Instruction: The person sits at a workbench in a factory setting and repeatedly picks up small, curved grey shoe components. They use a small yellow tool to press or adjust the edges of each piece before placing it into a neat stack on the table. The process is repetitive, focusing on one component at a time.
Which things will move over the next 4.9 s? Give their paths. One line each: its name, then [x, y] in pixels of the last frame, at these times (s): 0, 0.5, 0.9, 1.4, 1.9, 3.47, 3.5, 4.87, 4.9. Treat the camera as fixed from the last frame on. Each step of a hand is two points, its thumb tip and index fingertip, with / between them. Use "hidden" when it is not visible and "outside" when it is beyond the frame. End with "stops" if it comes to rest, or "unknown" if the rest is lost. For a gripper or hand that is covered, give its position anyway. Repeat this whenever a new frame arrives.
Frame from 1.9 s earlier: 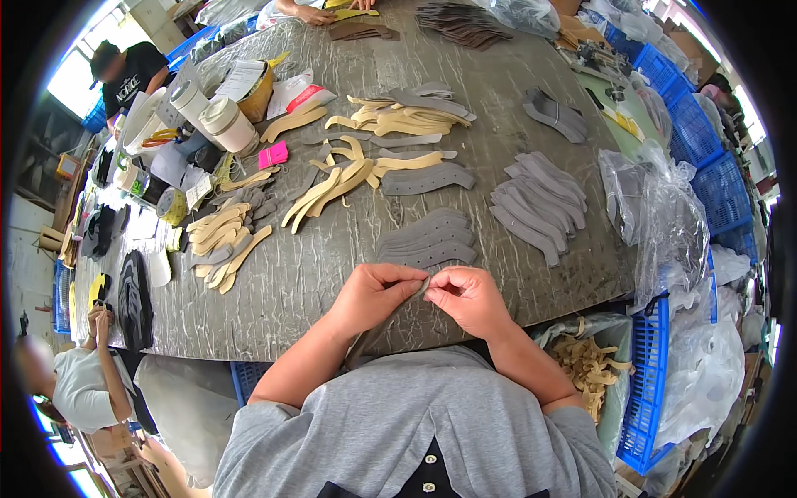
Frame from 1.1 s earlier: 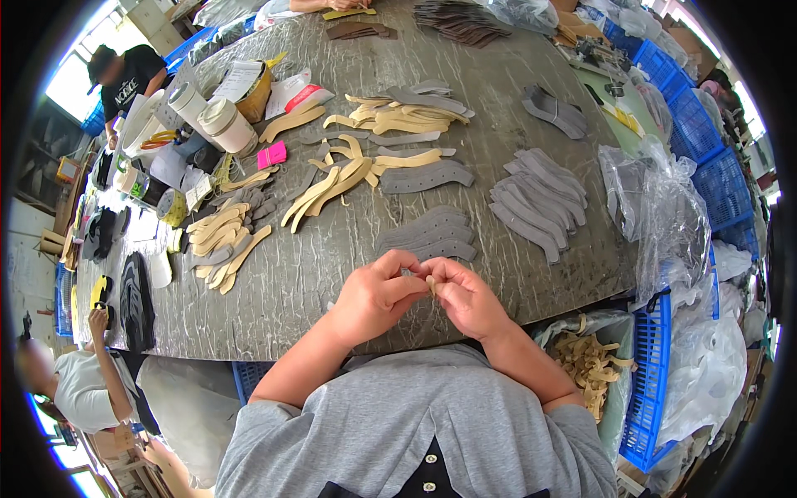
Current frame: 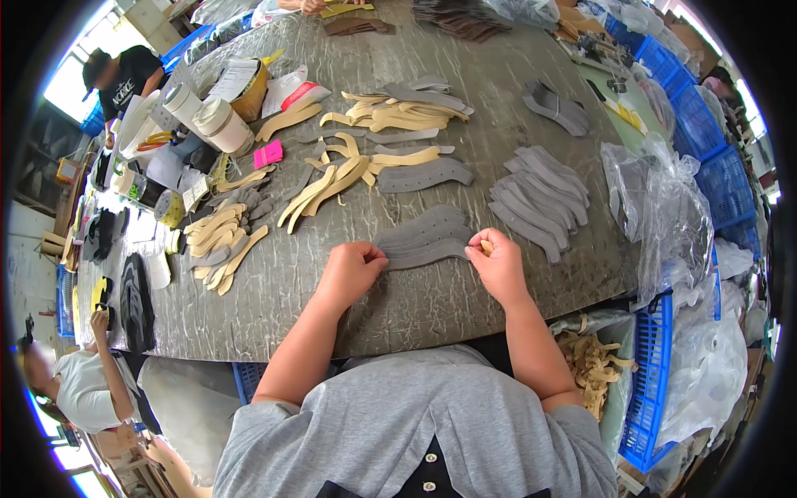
grey curved adhesive strip: [426, 255] [426, 256] [421, 262] [513, 218] [525, 231] stops
grey curved adhesive strip: hidden hidden hidden hidden hidden [441, 298] [440, 280] [428, 253] [428, 253]
grey perforated shoe piece: [426, 251] [426, 251] [420, 259] [514, 216] [525, 228] stops
bunch of yellow backing paper: [487, 248] hidden hidden hidden hidden [444, 288] [451, 274] [477, 246] [476, 247]
left hand: [385, 262]/[379, 259] [386, 262]/[380, 259] [386, 262]/[384, 259] [410, 263]/[401, 234] [448, 323]/[436, 246] [416, 280]/[421, 269] [409, 279]/[412, 269] [384, 258]/[378, 259] [384, 258]/[378, 259]
right hand: [468, 249]/[473, 246] [466, 252]/[466, 245] [448, 263]/[442, 252] [508, 232]/[508, 226] [405, 309]/[406, 299] [444, 266]/[436, 269] [461, 253]/[454, 255] [468, 245]/[475, 244] [467, 246]/[473, 245]

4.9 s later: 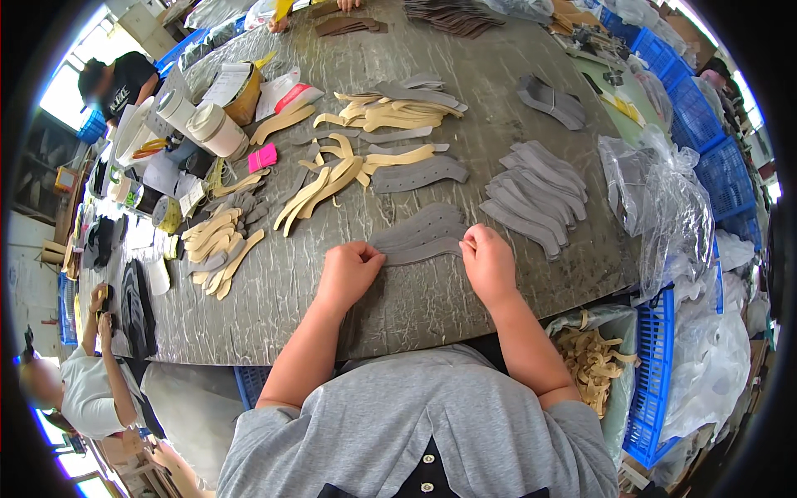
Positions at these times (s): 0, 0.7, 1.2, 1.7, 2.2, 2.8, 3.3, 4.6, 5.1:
grey curved adhesive strip: [423, 253] [427, 265] [527, 235] stops
grey curved adhesive strip: hidden hidden hidden hidden [398, 317] [416, 267] [424, 268] [422, 269] [427, 265]
grey perforated shoe piece: [422, 249] [427, 264] [527, 232] stops
bunch of yellow backing paper: [473, 245] hidden hidden hidden [444, 305] [547, 262] [487, 272] hidden [492, 289]
bundle of yellow-backed grey strips: [345, 334] hidden hidden hidden [372, 350] [324, 351] [344, 347] hidden [345, 346]
left hand: [380, 258]/[374, 259] [397, 267]/[390, 262] [418, 297]/[417, 256] [442, 342]/[433, 251] [401, 278]/[417, 242] [359, 275]/[357, 274] [381, 280]/[376, 279] [384, 276]/[376, 274] [379, 272]/[372, 271]
right hand: [464, 244]/[469, 243] [451, 260]/[451, 254] [446, 282]/[444, 275] [404, 319]/[398, 307] [420, 289]/[418, 292] [553, 220]/[555, 223] [464, 259]/[472, 255] [466, 284]/[448, 269] [468, 267]/[470, 254]

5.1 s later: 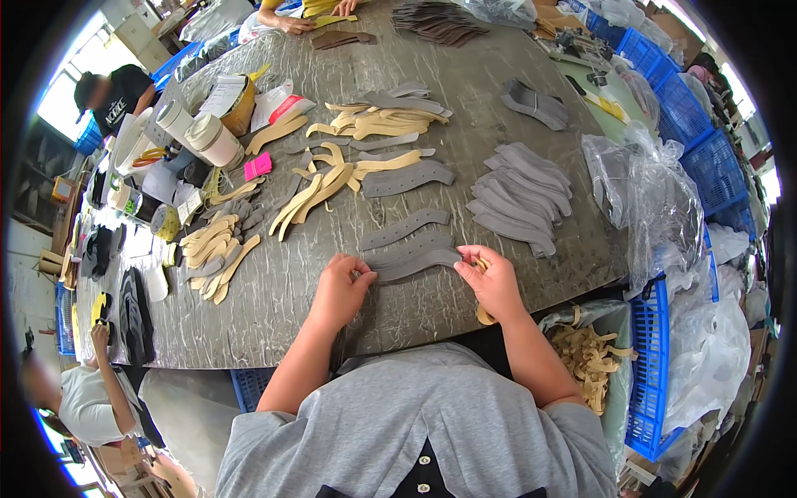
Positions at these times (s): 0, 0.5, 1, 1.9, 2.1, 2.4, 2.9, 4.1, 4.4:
grey curved adhesive strip: [417, 265] [409, 266] [406, 284] [284, 237] [345, 270] [399, 280] [413, 278] [406, 282] [414, 280]
grey perforated shoe piece: [417, 261] [414, 262] [414, 278] [411, 284] [411, 279] stops
bunch of yellow backing paper: [482, 286] [489, 285] [452, 303] [470, 272] [467, 320] [471, 313] [491, 294] [510, 307] [521, 299]
bundle of yellow-backed grey strips: [340, 346] [335, 341] [324, 332] [301, 314] [310, 324] [322, 338] [339, 356] hidden hidden
left hand: [372, 273]/[364, 272] [357, 255]/[367, 258] [418, 298]/[413, 279] [275, 244]/[278, 245] [374, 292]/[376, 285] [394, 295]/[387, 278] [373, 290]/[370, 290] stops
right hand: [457, 266]/[459, 254] [466, 260]/[468, 253] [420, 288]/[429, 285] [466, 272]/[473, 274] [438, 294]/[440, 288] [445, 291]/[443, 293] [464, 271]/[467, 261] [451, 286]/[433, 274] [463, 287]/[465, 270]

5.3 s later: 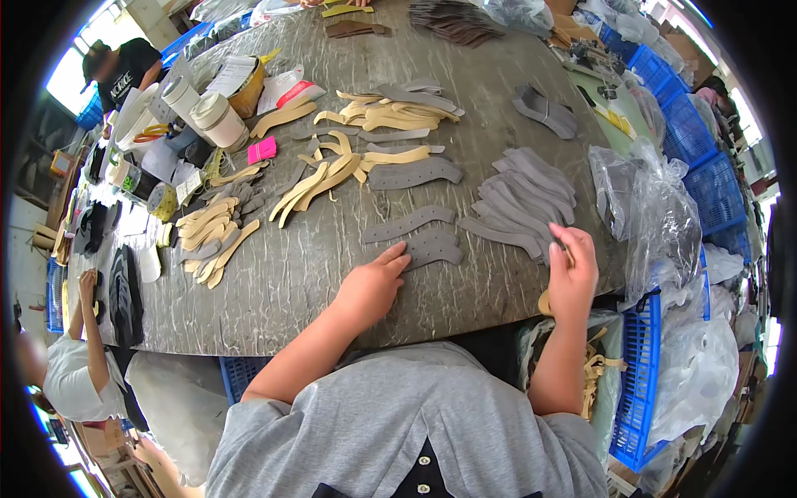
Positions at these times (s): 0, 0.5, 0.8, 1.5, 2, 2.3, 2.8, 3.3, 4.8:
grey curved adhesive strip: hidden hidden hidden hidden hidden [398, 319] [413, 257] [420, 259] [439, 260]
grey perforated shoe piece: [423, 255] [423, 260] [423, 260] [423, 260] [423, 260] [423, 260] [423, 260] [423, 260] [440, 257]
bunch of yellow backing paper: [555, 279] [563, 468] [561, 481] [413, 291] [434, 311] [441, 303] [524, 261] [483, 279] hidden
bundle of yellow-backed grey strips: hidden [350, 336] [355, 324] [323, 307] [388, 291] hidden hidden hidden hidden
left hand: [396, 281]/[406, 258] [358, 263]/[364, 254] [325, 260]/[380, 266] [426, 349]/[394, 223] [386, 316]/[401, 227] [399, 270]/[407, 248] [351, 266]/[346, 269] [372, 265]/[366, 266] [382, 260]/[382, 245]
right hand: [549, 252]/[554, 234] outside outside [398, 293]/[392, 286] [398, 294]/[394, 293] [420, 271]/[412, 270] [546, 223]/[545, 223] [457, 258]/[465, 254] [474, 259]/[478, 247]

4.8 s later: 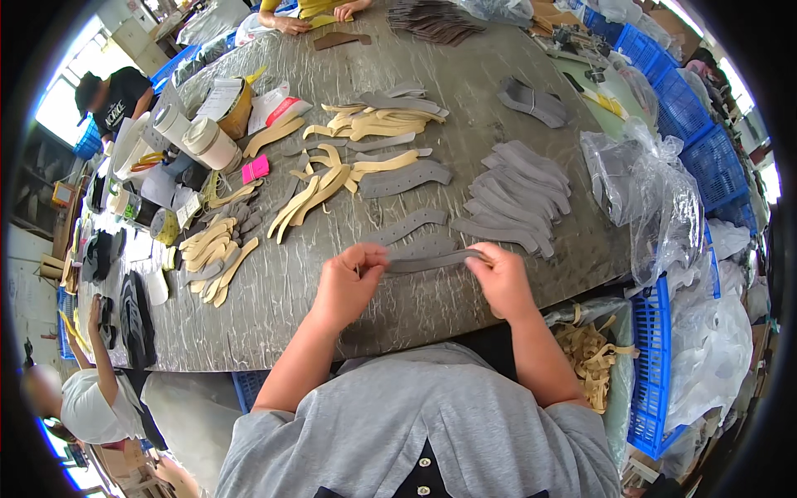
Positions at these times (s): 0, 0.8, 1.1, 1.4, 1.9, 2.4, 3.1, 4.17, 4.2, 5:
grey curved adhesive strip: [432, 263] [500, 246] [500, 246] [500, 246] [500, 246] [500, 246] [500, 246] [500, 246] [500, 246] hidden
grey curved adhesive strip: hidden hidden hidden hidden hidden [414, 333] [417, 263] [405, 267] [405, 267] [479, 243]
grey perforated shoe piece: [432, 260] [500, 243] [500, 243] [500, 243] [500, 243] [500, 243] [500, 243] [500, 243] [500, 243] hidden
grey perforated shoe piece: hidden [435, 259] [435, 259] [435, 259] [435, 259] [435, 259] [435, 259] [435, 259] [435, 259] [478, 240]
bunch of yellow backing paper: hidden [426, 300] [447, 318] [430, 301] [450, 322] [453, 312] [484, 283] [497, 296] [498, 296] [543, 281]
bundle of yellow-backed grey strips: hidden [343, 312] [407, 292] [345, 311] hidden hidden hidden hidden hidden hidden
left hand: [380, 267]/[378, 252] [439, 347]/[420, 245] [404, 334]/[415, 239] [424, 350]/[415, 239] [400, 349]/[418, 242] [415, 293]/[425, 271] [366, 272]/[363, 271] [373, 270]/[366, 267] [374, 270]/[367, 267] [391, 268]/[383, 253]
right hand: [472, 259]/[475, 246] [409, 306]/[406, 300] [410, 300]/[403, 298] [415, 304]/[409, 300] [414, 309]/[410, 308] [433, 284]/[426, 283] [461, 257]/[466, 253] [443, 268]/[427, 260] [443, 270]/[426, 260] [483, 248]/[482, 240]

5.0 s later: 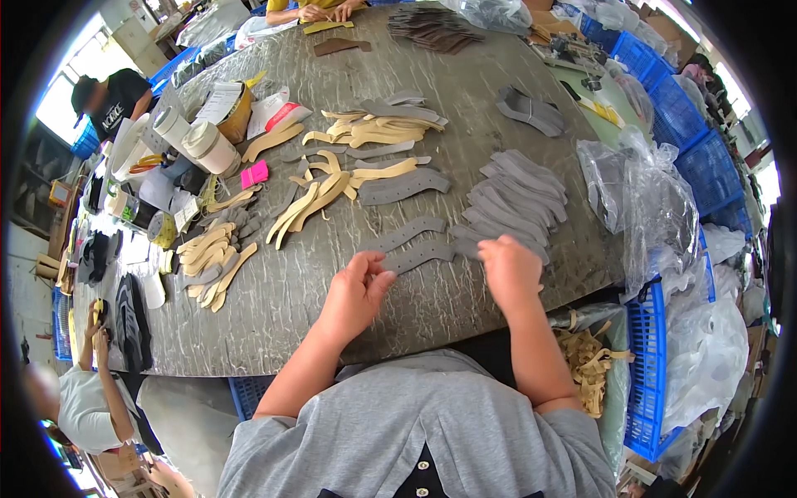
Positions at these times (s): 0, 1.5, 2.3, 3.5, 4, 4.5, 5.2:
grey curved adhesive strip: [476, 250] [496, 218] [496, 218] [496, 218] [496, 218] [496, 218] hidden
grey curved adhesive strip: hidden [402, 330] [409, 253] [406, 284] [404, 286] [391, 289] [477, 213]
grey perforated shoe piece: [476, 248] [495, 215] [495, 215] [495, 215] [495, 215] [495, 215] hidden
grey perforated shoe piece: [415, 256] [415, 256] [415, 256] [415, 256] [415, 256] [387, 285] [471, 211]
bunch of yellow backing paper: [539, 288] [436, 320] hidden hidden hidden hidden hidden
left hand: [390, 275]/[381, 260] [409, 291]/[417, 272] [358, 271]/[355, 274] [362, 295]/[360, 296] [362, 295]/[358, 294] [363, 294]/[359, 290] [381, 303]/[367, 254]
right hand: [480, 256]/[479, 248] [421, 285]/[419, 284] [562, 307]/[565, 301] [444, 274]/[450, 269] [443, 277]/[450, 272] [416, 304]/[401, 286] [446, 252]/[443, 244]

